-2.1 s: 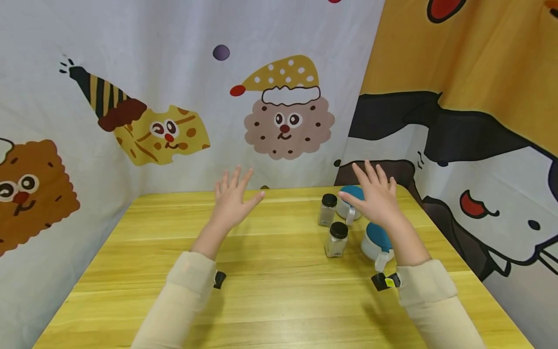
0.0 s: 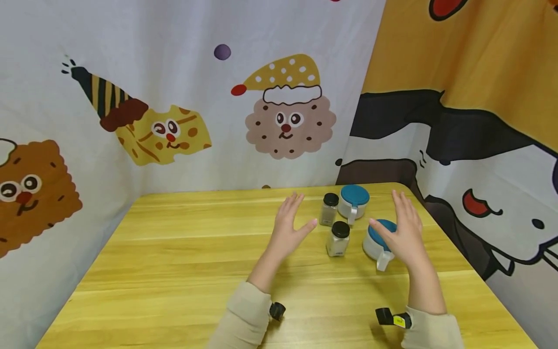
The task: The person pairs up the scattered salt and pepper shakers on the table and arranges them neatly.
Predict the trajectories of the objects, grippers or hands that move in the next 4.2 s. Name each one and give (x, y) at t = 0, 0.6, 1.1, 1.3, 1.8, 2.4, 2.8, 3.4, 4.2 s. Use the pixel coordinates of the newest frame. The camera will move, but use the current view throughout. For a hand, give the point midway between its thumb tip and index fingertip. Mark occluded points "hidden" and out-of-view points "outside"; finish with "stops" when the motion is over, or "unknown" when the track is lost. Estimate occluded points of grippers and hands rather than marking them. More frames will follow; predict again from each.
left hand: (311, 206) (320, 214) (328, 219) (330, 221) (335, 223) (341, 227) (342, 228) stops
right hand: (385, 205) (388, 213) (390, 219) (390, 221) (393, 226) (391, 231) stops

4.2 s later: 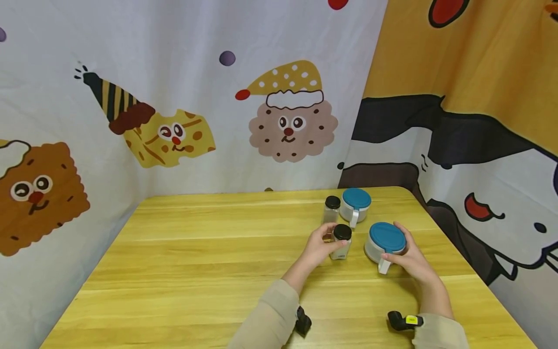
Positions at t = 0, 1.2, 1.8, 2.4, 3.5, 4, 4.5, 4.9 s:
glass shaker with black cap: (340, 242) (340, 242) (340, 242) (339, 240) (331, 235) (325, 234) (318, 233) (313, 233)
white seasoning pot with blue lid: (385, 243) (385, 243) (386, 243) (386, 243) (382, 236) (377, 234) (372, 232) (365, 232)
left hand: (346, 234) (347, 233) (348, 233) (347, 232) (338, 227) (331, 226) (323, 224) (319, 225)
right hand: (393, 238) (393, 237) (393, 236) (393, 235) (388, 229) (381, 228) (376, 228) (369, 228)

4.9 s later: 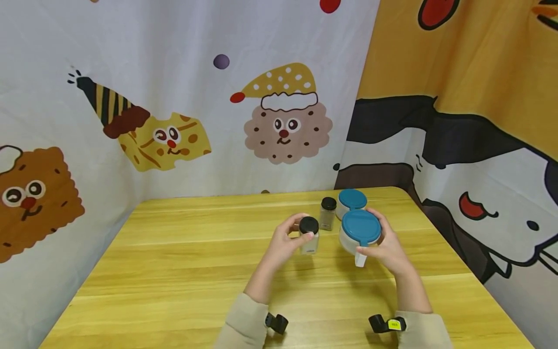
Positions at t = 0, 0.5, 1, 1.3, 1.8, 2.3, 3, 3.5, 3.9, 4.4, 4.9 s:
glass shaker with black cap: (309, 235) (300, 235) (291, 236) (286, 237) (276, 239) (267, 240) (253, 244) (246, 245) (240, 246) (232, 245) (228, 246)
white seasoning pot with blue lid: (360, 233) (355, 233) (345, 235) (338, 237) (328, 239) (317, 239) (302, 240) (292, 241) (284, 244) (277, 245) (270, 245)
left hand: (314, 226) (305, 227) (295, 227) (289, 228) (279, 230) (269, 233) (254, 236) (247, 238) (241, 239) (232, 238) (227, 239)
right hand: (365, 228) (358, 229) (349, 231) (341, 233) (331, 236) (319, 236) (303, 237) (293, 240) (286, 241) (278, 242) (271, 242)

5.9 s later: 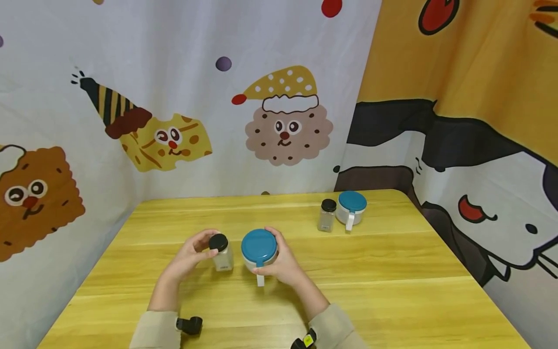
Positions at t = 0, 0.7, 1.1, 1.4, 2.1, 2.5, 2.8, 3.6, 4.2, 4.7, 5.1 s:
left hand: (219, 243) (216, 245) (215, 246) (215, 246) (214, 247) (215, 247) (215, 247) (216, 247) (218, 243) (217, 238) (213, 233)

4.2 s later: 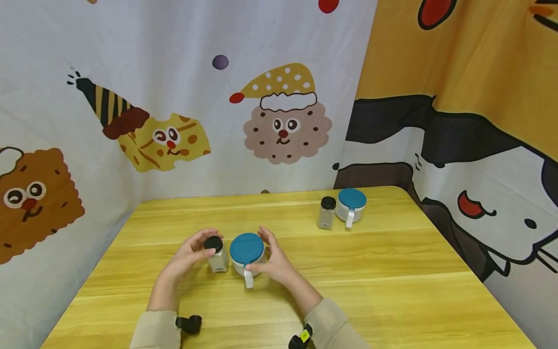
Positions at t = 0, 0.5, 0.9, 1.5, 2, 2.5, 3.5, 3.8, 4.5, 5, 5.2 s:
left hand: (218, 242) (216, 237) (212, 233) (213, 229) (214, 226) (219, 227) (241, 227) (247, 227) (262, 222) (272, 222) (277, 222)
right hand: (254, 246) (257, 242) (259, 240) (266, 237) (270, 235) (276, 234) (293, 233) (299, 232) (314, 221) (325, 216) (330, 213)

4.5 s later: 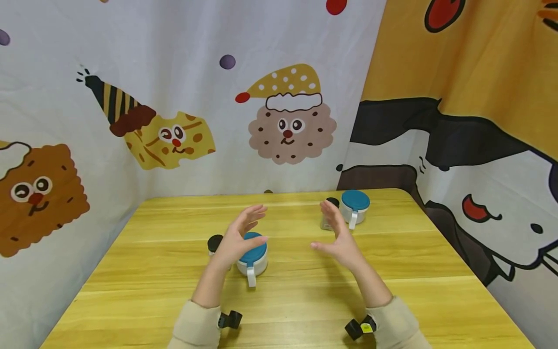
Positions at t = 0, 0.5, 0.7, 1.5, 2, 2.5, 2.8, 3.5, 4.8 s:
left hand: (267, 222) (276, 221) (281, 221) (297, 223) (305, 225) (310, 219) (312, 216) (317, 211) (329, 201)
right hand: (319, 221) (329, 216) (334, 214) (350, 208) (358, 205) (361, 205) (363, 202) stops

